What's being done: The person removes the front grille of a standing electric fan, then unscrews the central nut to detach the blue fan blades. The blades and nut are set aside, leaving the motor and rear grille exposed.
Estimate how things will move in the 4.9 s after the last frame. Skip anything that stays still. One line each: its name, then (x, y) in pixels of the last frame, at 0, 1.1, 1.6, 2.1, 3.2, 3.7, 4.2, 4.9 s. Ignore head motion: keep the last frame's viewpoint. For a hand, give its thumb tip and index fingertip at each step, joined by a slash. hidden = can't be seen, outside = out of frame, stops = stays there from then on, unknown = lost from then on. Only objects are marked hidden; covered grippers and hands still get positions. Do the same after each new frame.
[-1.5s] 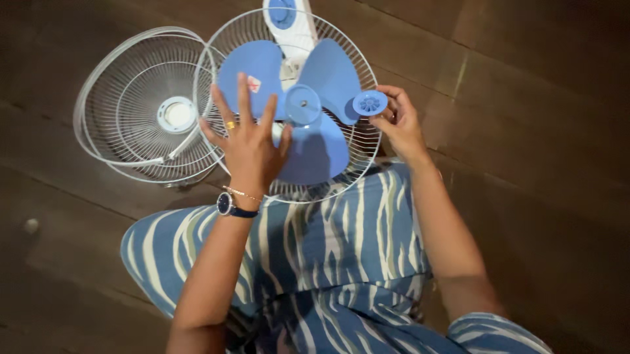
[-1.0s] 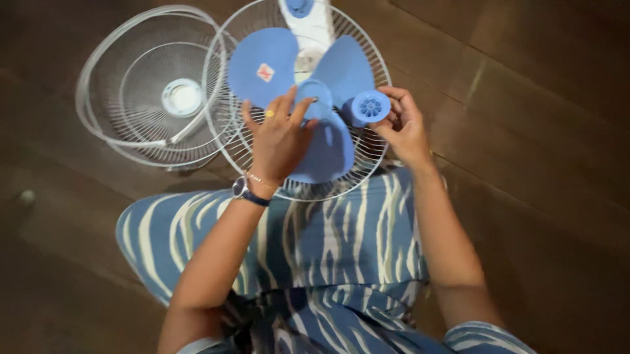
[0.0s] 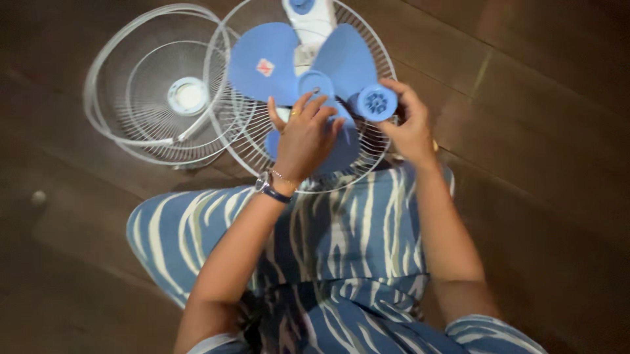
blue round blade nut: (377, 103) (434, 118) (438, 119) stops
blue three-blade fan propeller: (315, 90) (315, 90) (315, 90) (315, 90) (321, 100) (320, 101) (334, 98) (327, 95)
white fan body with rear grille: (302, 95) (302, 95) (302, 95) (302, 95) (313, 99) (317, 98) stops
left hand: (340, 121)/(334, 117) (350, 124)/(362, 111) (338, 116)/(349, 96) (225, 83)/(211, 61) (266, 108)/(263, 97) (251, 106)/(260, 71) (244, 110)/(229, 91) (314, 100)/(315, 101)
right hand: (372, 118)/(382, 82) (424, 129)/(442, 108) (408, 106)/(413, 85) (318, 125)/(323, 78) (320, 124)/(320, 79) (320, 122)/(319, 79) (337, 106)/(354, 94) (338, 97)/(334, 102)

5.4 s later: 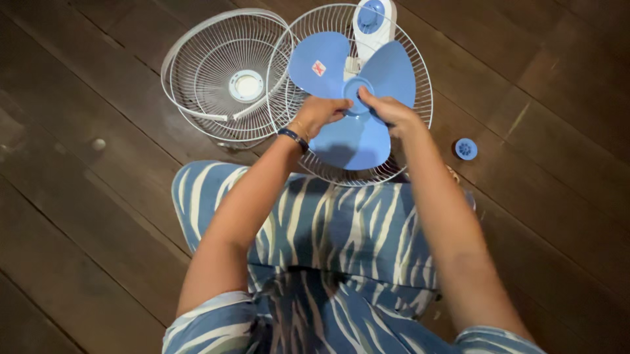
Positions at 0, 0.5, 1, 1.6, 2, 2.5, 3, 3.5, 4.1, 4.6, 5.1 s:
left hand: (349, 102)/(344, 98) (348, 104)/(345, 100) (340, 116)/(341, 118) (340, 124)/(346, 114) (347, 107)/(350, 103) (347, 109)/(348, 105) (347, 109)/(347, 106) (347, 108)/(348, 106) (350, 121)/(350, 118) (350, 129)/(351, 116) (343, 128)/(346, 128)
right hand: (361, 89)/(355, 107) (359, 91)/(354, 104) (349, 117)/(369, 80) (349, 112)/(368, 71) (369, 91)/(376, 85) (359, 89)/(369, 81) (359, 90)/(369, 82) (357, 89)/(369, 80) (358, 90)/(370, 79) (358, 89)/(368, 77) (351, 120)/(368, 73)

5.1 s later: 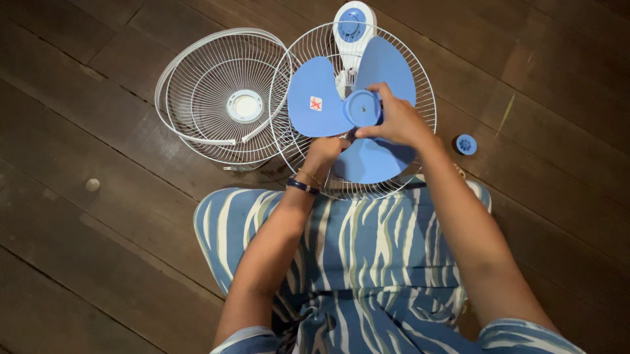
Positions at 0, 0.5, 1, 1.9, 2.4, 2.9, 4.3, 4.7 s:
left hand: (349, 144)/(351, 144) (348, 146)/(355, 133) (343, 137)/(344, 128) (290, 109)/(315, 92) (299, 103)/(294, 89) (317, 111)/(309, 95) (319, 99)/(324, 115) (322, 98)/(323, 111)
right hand: (360, 138)/(371, 91) (357, 135)/(369, 87) (361, 134)/(368, 87) (362, 134)/(362, 85) (371, 136)/(357, 89) (379, 136)/(354, 93) (357, 136)/(356, 85) (356, 139)/(349, 91)

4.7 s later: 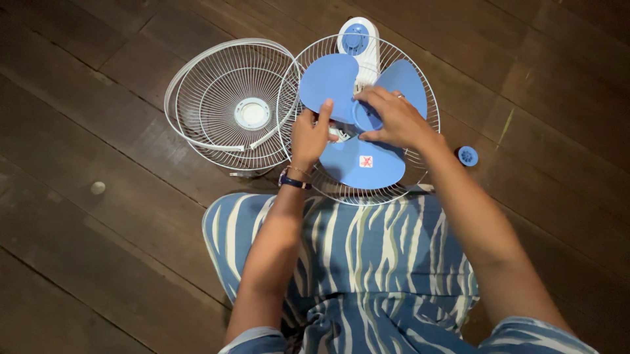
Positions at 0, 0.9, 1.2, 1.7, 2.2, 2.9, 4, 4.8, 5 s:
left hand: (328, 104)/(329, 117) (306, 100)/(315, 96) (304, 105)/(311, 93) (303, 106)/(312, 98) (302, 104)/(308, 87) (303, 102)/(311, 97) (315, 103)/(324, 103) (305, 97)/(317, 100) (303, 96)/(318, 99)
right hand: (362, 143)/(355, 97) (361, 134)/(377, 85) (365, 133)/(373, 85) (366, 134)/(372, 82) (375, 139)/(372, 85) (361, 138)/(367, 91) (369, 142)/(365, 88) (364, 140)/(373, 85) (361, 142)/(372, 82)

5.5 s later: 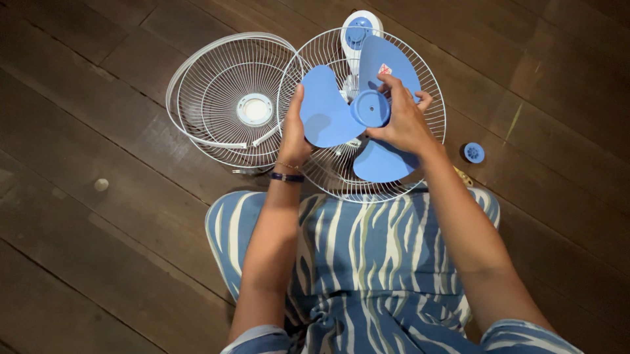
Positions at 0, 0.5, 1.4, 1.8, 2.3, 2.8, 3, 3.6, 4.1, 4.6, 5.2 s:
left hand: (298, 86)/(320, 83) (291, 86)/(321, 84) (281, 83)/(326, 95) (278, 86)/(325, 93) (278, 87)/(326, 98) (291, 85)/(337, 94) (290, 84)/(336, 95) (293, 88)/(330, 98) (286, 86)/(323, 86) (278, 86)/(326, 85) (277, 87)/(324, 89)
right hand: (365, 135)/(381, 77) (367, 135)/(378, 77) (377, 137)/(377, 81) (361, 136)/(381, 80) (363, 135)/(382, 75) (367, 137)/(377, 78) (359, 141)/(380, 79) (364, 137)/(368, 93) (359, 143)/(375, 84) stops

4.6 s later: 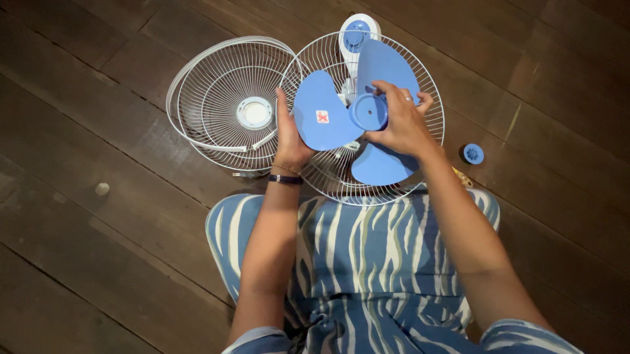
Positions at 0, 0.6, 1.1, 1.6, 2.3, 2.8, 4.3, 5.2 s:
blue three-blade fan propeller: (369, 113) (366, 112) (367, 111) (366, 111) (367, 110) (367, 108) (376, 102) (431, 103)
white fan body with rear grille: (359, 118) (359, 118) (359, 118) (359, 118) (359, 118) (359, 118) (346, 114) (338, 108)
left hand: (276, 89)/(324, 88) (275, 90)/(322, 92) (268, 92)/(323, 98) (276, 94)/(323, 101) (281, 93)/(312, 100) (282, 92)/(323, 98) (297, 97)/(333, 107) (343, 97)/(356, 111)
right hand: (360, 141)/(375, 85) (361, 143)/(374, 82) (364, 139)/(378, 79) (365, 127)/(382, 81) (361, 133)/(370, 80) (352, 137)/(375, 75) (364, 126)/(377, 76) (412, 127)/(434, 80)

